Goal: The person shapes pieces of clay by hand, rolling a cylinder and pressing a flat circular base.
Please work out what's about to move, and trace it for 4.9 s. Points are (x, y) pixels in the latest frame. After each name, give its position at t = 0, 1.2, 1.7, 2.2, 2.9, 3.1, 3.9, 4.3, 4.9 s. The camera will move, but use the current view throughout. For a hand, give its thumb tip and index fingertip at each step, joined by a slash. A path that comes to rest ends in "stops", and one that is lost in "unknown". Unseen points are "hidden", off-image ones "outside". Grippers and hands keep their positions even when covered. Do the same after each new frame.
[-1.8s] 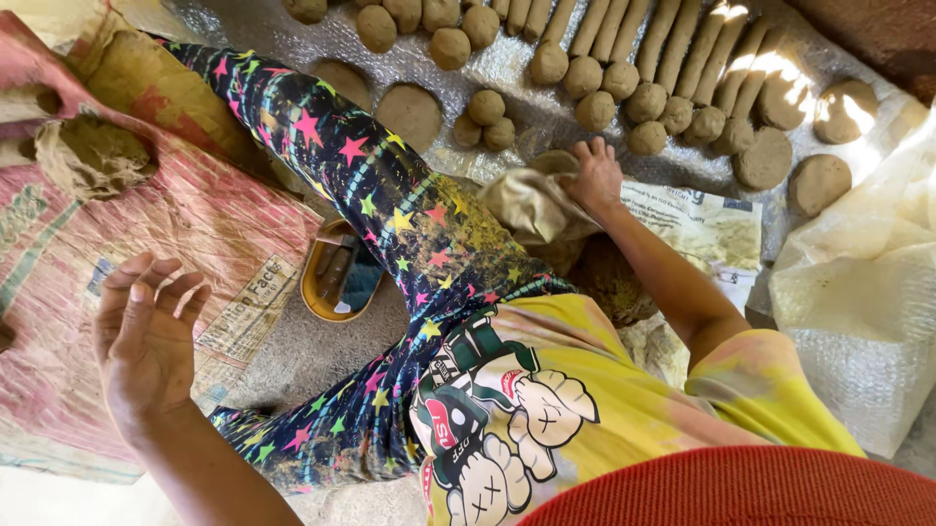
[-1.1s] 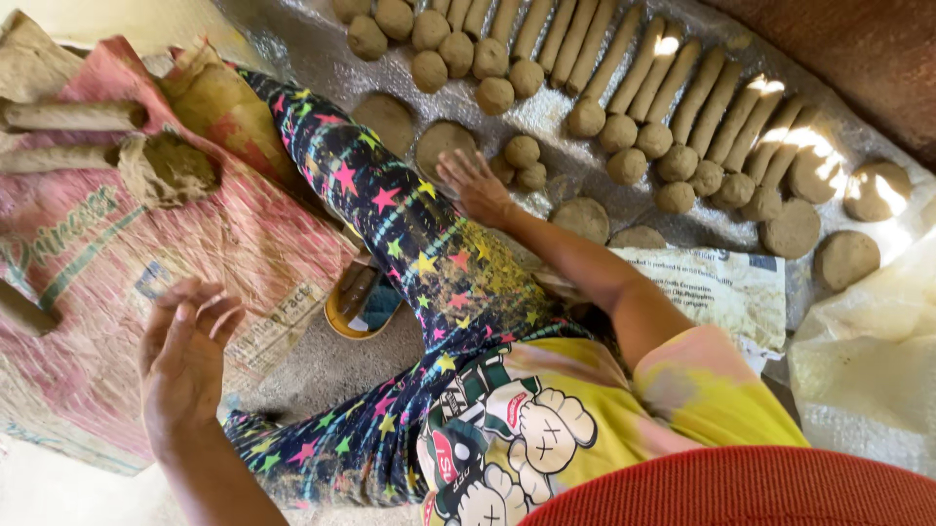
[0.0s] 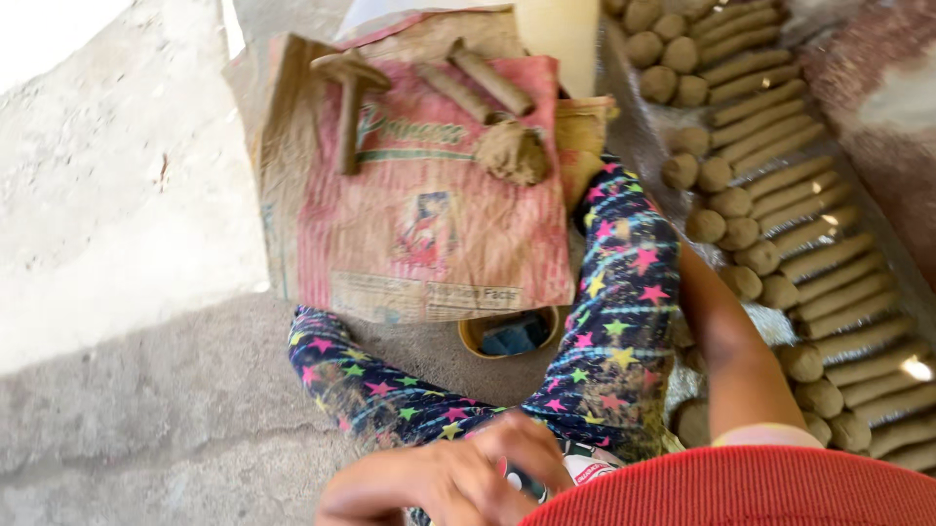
flat round clay disc: hidden (451, 234) (426, 252) (421, 240) (418, 237) (415, 240) (406, 241) (399, 240) (392, 243)
left hand: (572, 502)/(571, 477) (398, 266)/(405, 231) (401, 286)/(384, 253) (431, 297)/(386, 242) (440, 278)/(418, 235) stops
right hand: (583, 201)/(577, 185) (440, 231)/(438, 201) (425, 246)/(396, 229) (433, 219)/(424, 192) (467, 241)/(364, 222) (464, 238)/(363, 223) (463, 243)/(399, 198) (459, 251)/(427, 203) (463, 255)/(466, 249)

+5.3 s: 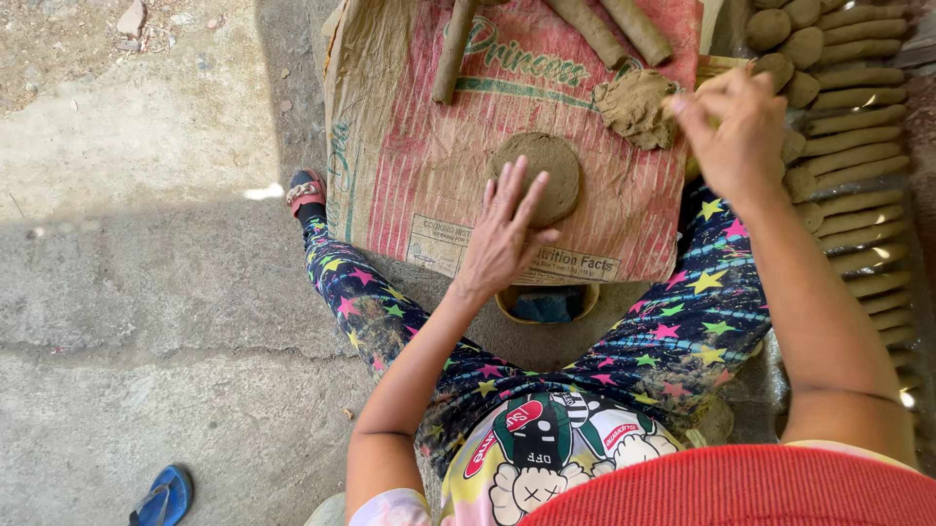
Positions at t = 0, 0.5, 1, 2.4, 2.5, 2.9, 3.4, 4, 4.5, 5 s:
flat round clay disc: (534, 178) (534, 178) (534, 178) (534, 178) (537, 176) (532, 179) (506, 175) (495, 172) stops
small clay-covered scraper: (674, 105) hidden hidden (644, 69) (655, 68) (591, 172) (587, 160) hidden hidden hidden
left hand: (561, 233)/(541, 170) (509, 229)/(444, 165) (508, 227)/(442, 163) (515, 177)/(485, 134) (528, 136)/(514, 97) (545, 152)/(521, 120) (501, 184)/(462, 152) (529, 222)/(521, 167) stops
right hand: (666, 118)/(678, 123) (539, 237)/(495, 156) (506, 213)/(506, 132) (636, 63)/(650, 64) (625, 77)/(639, 76) (587, 175)/(582, 162) (583, 153)/(582, 144) (552, 216)/(497, 118) (545, 221)/(529, 125) (535, 223)/(549, 150)

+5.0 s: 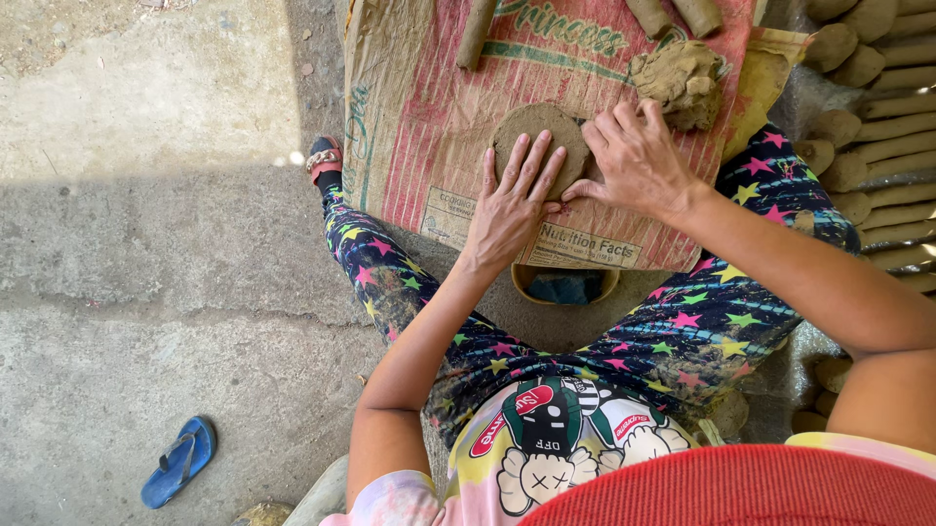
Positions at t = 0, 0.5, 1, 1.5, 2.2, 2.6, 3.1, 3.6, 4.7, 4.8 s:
small clay-covered scraper: hidden hidden hidden hidden (534, 101) (539, 104) (550, 95) (616, 34) hidden hidden
left hand: (564, 205)/(561, 145) (566, 198)/(558, 142) (558, 204)/(503, 136) (558, 208)/(502, 139) (561, 208)/(478, 139) (562, 211)/(479, 142) (566, 208)/(477, 143) (568, 212)/(481, 148) (568, 203)/(516, 125) (569, 203)/(516, 125)
right hand: (569, 202)/(590, 125) (581, 195)/(600, 179) (682, 49)/(727, 14) (548, 147)/(569, 106) (515, 177)/(544, 105) (525, 139)/(547, 123) (518, 163)/(549, 97) (606, 70)/(609, 38) (597, 202)/(598, 104) (594, 201)/(606, 110)

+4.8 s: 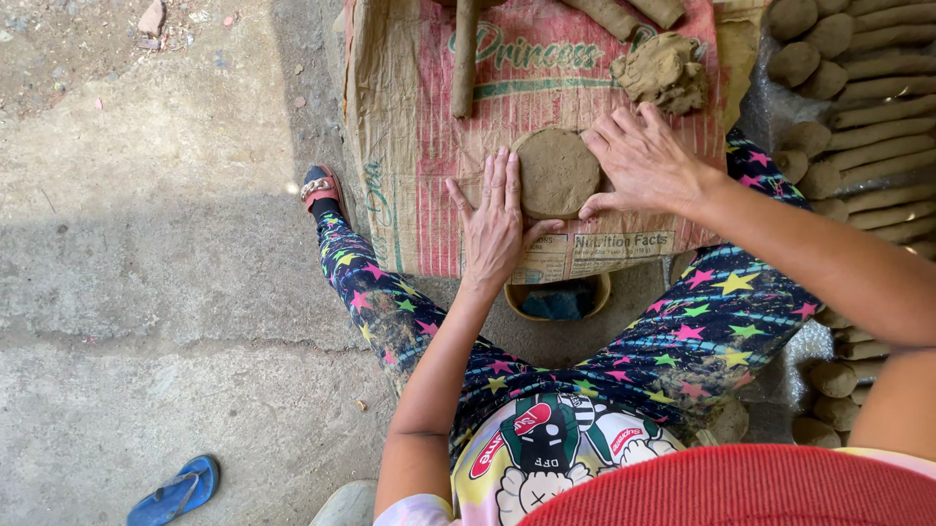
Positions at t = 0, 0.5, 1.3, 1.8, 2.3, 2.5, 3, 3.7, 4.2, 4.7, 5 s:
small clay-covered scraper: hidden hidden (599, 156) (578, 81) (558, 114) (552, 114) (571, 119) hidden hidden (644, 112) hidden
left hand: (563, 224)/(506, 153) (562, 222)/(505, 155) (564, 219)/(485, 163) (563, 221)/(486, 166) (562, 218)/(485, 165) (561, 218)/(486, 165) (560, 218)/(484, 164) (562, 221)/(497, 165) (557, 221)/(498, 165) (563, 228)/(478, 165) (570, 243)/(474, 168)
right hand: (587, 220)/(593, 133) (578, 217)/(606, 179) (555, 201)/(567, 182) (548, 155)/(569, 82) (533, 193)/(555, 114) (531, 157)/(553, 122) (552, 181)/(560, 121) (550, 176)/(551, 152) (523, 202)/(519, 185) (631, 129)/(632, 120) (557, 201)/(575, 130)

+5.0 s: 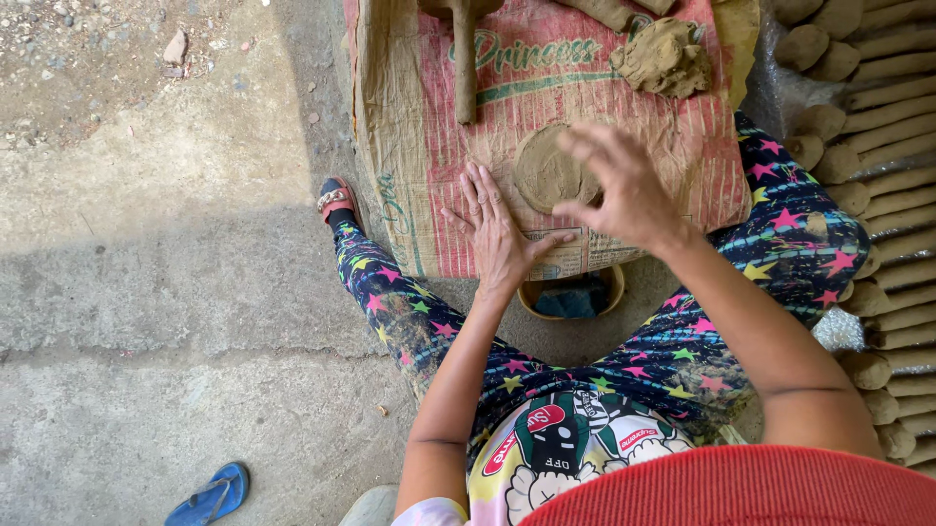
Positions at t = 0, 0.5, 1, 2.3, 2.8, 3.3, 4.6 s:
flat round clay disc: (559, 169) (579, 101) (563, 152) (556, 162) stops
small clay-covered scraper: hidden hidden hidden (555, 90) (581, 114) (579, 99) hidden
right hand: (558, 200)/(572, 129) (590, 102)/(591, 77) (577, 135)/(585, 100) (535, 94)/(557, 80) (556, 201)/(577, 110) (549, 151)/(576, 102) (536, 94)/(548, 9)

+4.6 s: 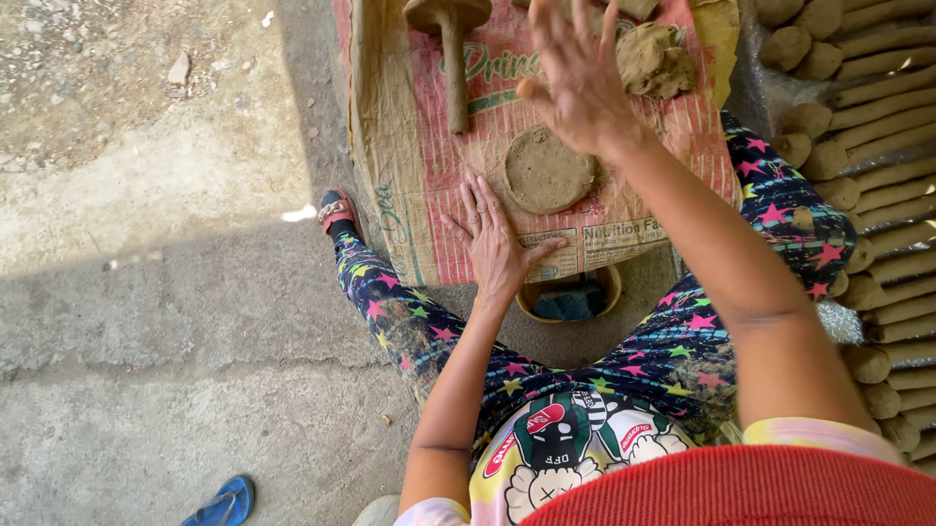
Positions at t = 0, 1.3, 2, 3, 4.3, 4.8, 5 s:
small clay-covered scraper: hidden (529, 123) (561, 98) (610, 118) hidden hidden hidden
left hand: (567, 245)/(474, 182) (570, 241)/(473, 180) (567, 242)/(472, 180) (565, 246)/(474, 175) (545, 220)/(563, 172) (556, 218)/(561, 170) (561, 216)/(561, 167)
right hand: (527, 98)/(536, 16) (509, 147)/(528, 126) (540, 120)/(553, 108) (604, 156)/(595, 119) (582, 214)/(561, 127) (569, 214)/(588, 169) (562, 232)/(586, 216)

